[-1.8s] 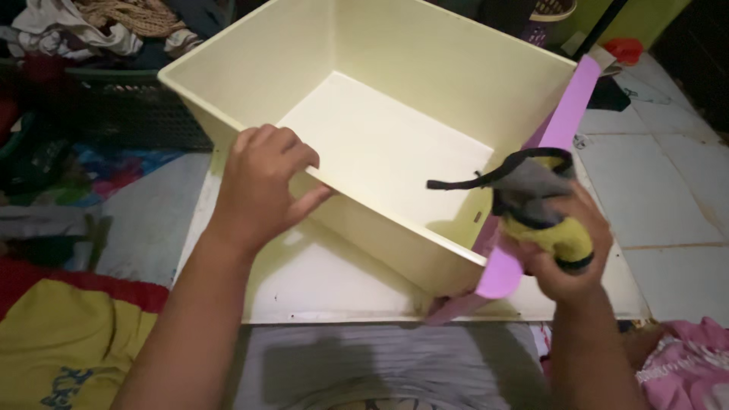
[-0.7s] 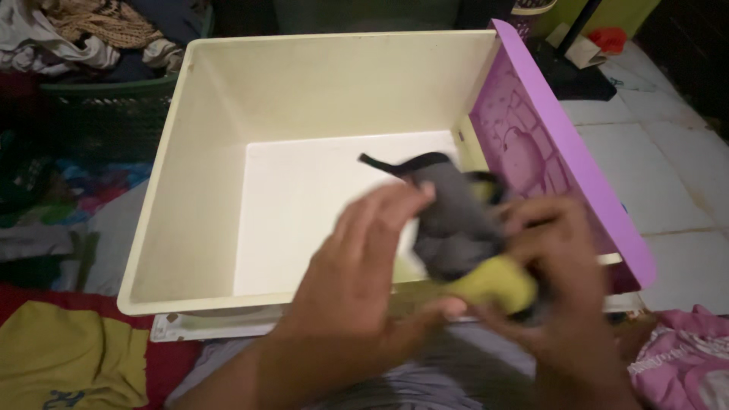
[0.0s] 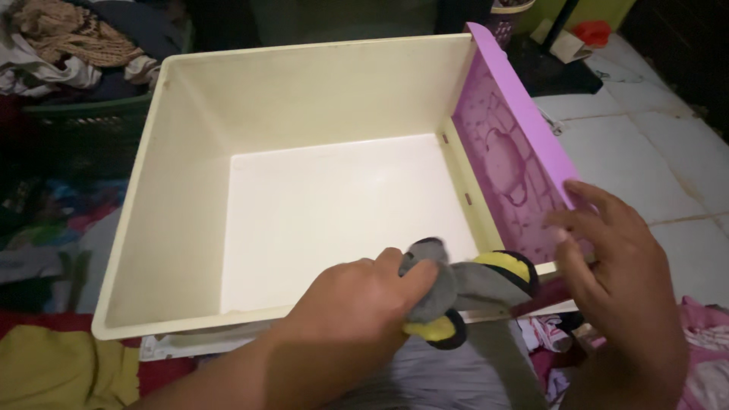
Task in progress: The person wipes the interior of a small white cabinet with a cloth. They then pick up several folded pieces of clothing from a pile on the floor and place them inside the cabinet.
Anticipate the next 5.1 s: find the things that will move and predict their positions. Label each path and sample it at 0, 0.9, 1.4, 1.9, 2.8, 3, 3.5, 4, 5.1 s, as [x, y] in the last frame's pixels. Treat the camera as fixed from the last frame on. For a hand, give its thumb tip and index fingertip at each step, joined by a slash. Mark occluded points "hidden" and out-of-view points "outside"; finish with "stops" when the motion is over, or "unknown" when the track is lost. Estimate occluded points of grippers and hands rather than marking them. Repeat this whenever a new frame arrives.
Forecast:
cream plastic drawer with purple front: [342, 191] [346, 184] [342, 181] [340, 186] [329, 189] [336, 187] [339, 170] [335, 176] [342, 144]
grey and yellow cleaning cloth: [456, 290] [259, 304] [517, 274] [521, 283] [328, 301] [327, 299] [317, 285] [317, 303] [272, 218]
left hand: [393, 324]/[422, 278] [235, 327]/[234, 287] [472, 286]/[472, 269] [476, 295]/[489, 278] [267, 320]/[295, 294] [269, 316]/[300, 291] [286, 292]/[301, 277] [284, 316]/[302, 290] [253, 205]/[243, 194]
right hand: [565, 241]/[555, 222] [581, 233]/[560, 232] [579, 236]/[566, 228] [589, 240]/[578, 245] [538, 170]/[565, 104] [514, 151]/[528, 120] [532, 134]/[554, 83] [540, 152]/[563, 97] [536, 152]/[567, 83]

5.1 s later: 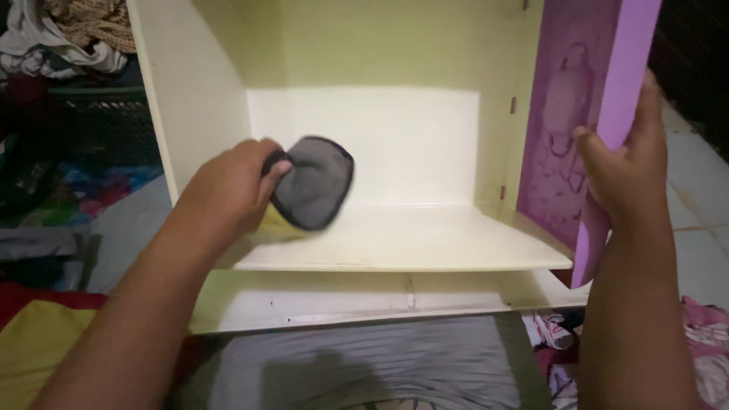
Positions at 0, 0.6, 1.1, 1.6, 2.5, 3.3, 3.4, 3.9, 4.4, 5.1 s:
cream plastic drawer with purple front: [382, 120] [379, 120] [373, 118] [377, 122] [381, 127] [361, 127] stops
grey and yellow cleaning cloth: [305, 188] [300, 179] [465, 182] [538, 227] [283, 186] [507, 198] [523, 206] [467, 189] [482, 234] [449, 222]
left hand: [290, 170]/[277, 161] [336, 198]/[333, 193] [480, 217]/[494, 195] [544, 272]/[567, 241] [315, 217]/[312, 213] [532, 258]/[541, 237] [533, 270]/[548, 245] [456, 227]/[459, 220] [467, 268]/[480, 258] [441, 288]/[428, 277]
right hand: [584, 134]/[623, 61] [606, 123]/[651, 71] [606, 119]/[646, 81] [608, 123]/[651, 81] [620, 125]/[672, 82] [609, 114]/[652, 73] [610, 115]/[653, 72] [610, 115]/[650, 75] [607, 114]/[649, 73] [607, 121]/[649, 79]

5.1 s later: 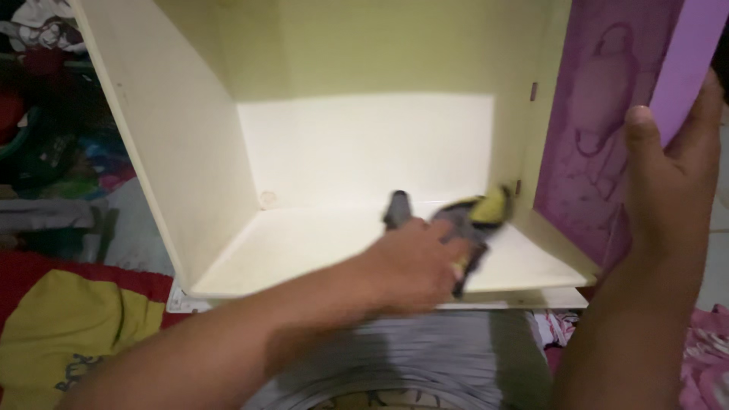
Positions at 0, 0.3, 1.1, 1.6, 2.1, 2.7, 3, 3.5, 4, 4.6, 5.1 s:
grey and yellow cleaning cloth: [458, 225] [396, 224] [429, 204] [406, 244] [291, 204] [499, 196] [554, 228] [471, 203] [301, 204] [521, 240] [469, 199]
left hand: [447, 295]/[434, 283] [395, 269]/[392, 266] [449, 245]/[437, 244] [402, 301]/[418, 271] [305, 233]/[301, 221] [520, 233]/[515, 229] [558, 292]/[583, 262] [474, 237]/[480, 224] [303, 232]/[306, 224] [504, 302]/[531, 263] [455, 228]/[465, 221]
right hand: [633, 119]/[683, 74] [638, 123]/[695, 77] [633, 124]/[675, 80] [641, 136]/[700, 87] [640, 127]/[690, 81] [646, 120]/[694, 78] [649, 128]/[699, 81] [650, 128]/[714, 91] [647, 126]/[704, 77] [647, 135]/[712, 89] [644, 131]/[700, 89]

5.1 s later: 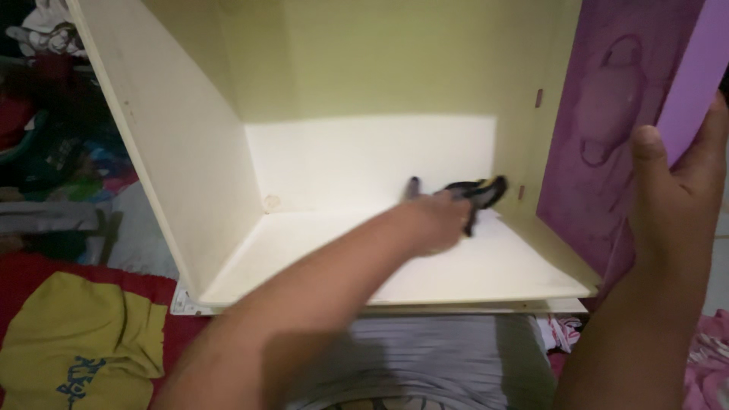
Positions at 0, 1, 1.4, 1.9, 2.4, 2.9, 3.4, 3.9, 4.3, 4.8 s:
grey and yellow cleaning cloth: [465, 197] [281, 224] [418, 205] [487, 194] [541, 218] [527, 233] [487, 202] [329, 195] [316, 198] [527, 209]
left hand: [451, 227]/[461, 219] [298, 272]/[294, 265] [427, 242]/[428, 235] [510, 239]/[502, 233] [536, 262]/[541, 244] [510, 278]/[533, 254] [488, 236]/[483, 237] [334, 223]/[322, 222] [345, 231]/[331, 234] [542, 268]/[551, 247]
right hand: [639, 130]/[694, 89] [645, 134]/[704, 93] [647, 138]/[696, 94] [639, 127]/[681, 85] [651, 124]/[694, 84] [650, 121]/[696, 79] [654, 124]/[701, 81] [655, 122]/[702, 76] [652, 118]/[696, 75] [646, 124]/[691, 81]

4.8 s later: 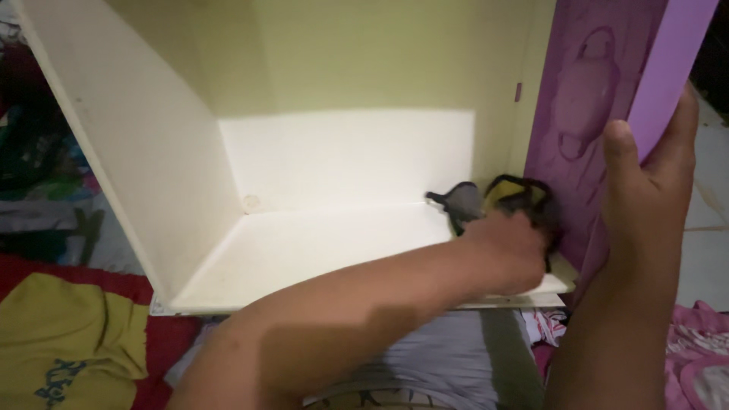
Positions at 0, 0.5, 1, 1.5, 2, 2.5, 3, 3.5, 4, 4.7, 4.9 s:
grey and yellow cleaning cloth: [510, 208] [390, 222] [295, 230] [461, 202] [481, 211] [304, 208] [374, 200] [479, 191] [518, 210] [425, 197] [355, 200]
left hand: [525, 266]/[534, 245] [400, 263]/[405, 251] [315, 274]/[310, 263] [493, 258]/[488, 241] [483, 248]/[483, 239] [328, 241]/[314, 244] [400, 245]/[390, 240] [494, 220]/[500, 210] [530, 257]/[540, 242] [434, 230]/[430, 222] [369, 233]/[358, 232]
right hand: [614, 124]/[654, 83] [623, 123]/[663, 81] [623, 122]/[668, 79] [619, 127]/[661, 86] [635, 134]/[679, 91] [627, 136]/[681, 95] [627, 133]/[692, 99] [617, 123]/[656, 83] [624, 121]/[666, 80] [619, 129]/[660, 85] [624, 130]/[668, 85]

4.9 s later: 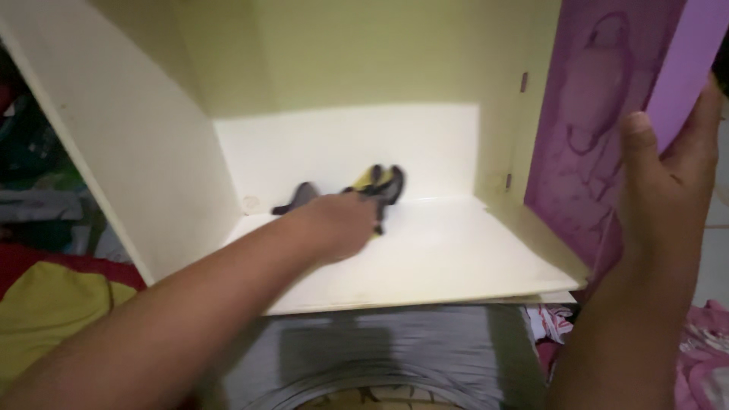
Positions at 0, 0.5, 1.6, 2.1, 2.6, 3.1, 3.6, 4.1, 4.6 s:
cream plastic drawer with purple front: [355, 125] [363, 129] [368, 128] [359, 135] [362, 136] [364, 133] [363, 138] [360, 135] [368, 134]
grey and yellow cleaning cloth: [355, 191] [338, 216] [323, 196] [345, 240] [486, 200] [312, 211] [366, 251] [509, 220] [440, 200]
left hand: [369, 225]/[358, 224] [354, 259]/[359, 242] [328, 232]/[318, 224] [350, 301]/[365, 268] [489, 238]/[492, 222] [328, 240]/[320, 240] [383, 322]/[385, 282] [534, 275]/[524, 259] [468, 232]/[446, 233]
right hand: [630, 119]/[679, 72] [632, 122]/[699, 74] [642, 123]/[691, 78] [633, 133]/[685, 87] [636, 138]/[704, 91] [641, 132]/[687, 93] [636, 134]/[686, 91] [635, 135]/[698, 88] [638, 119]/[680, 77]

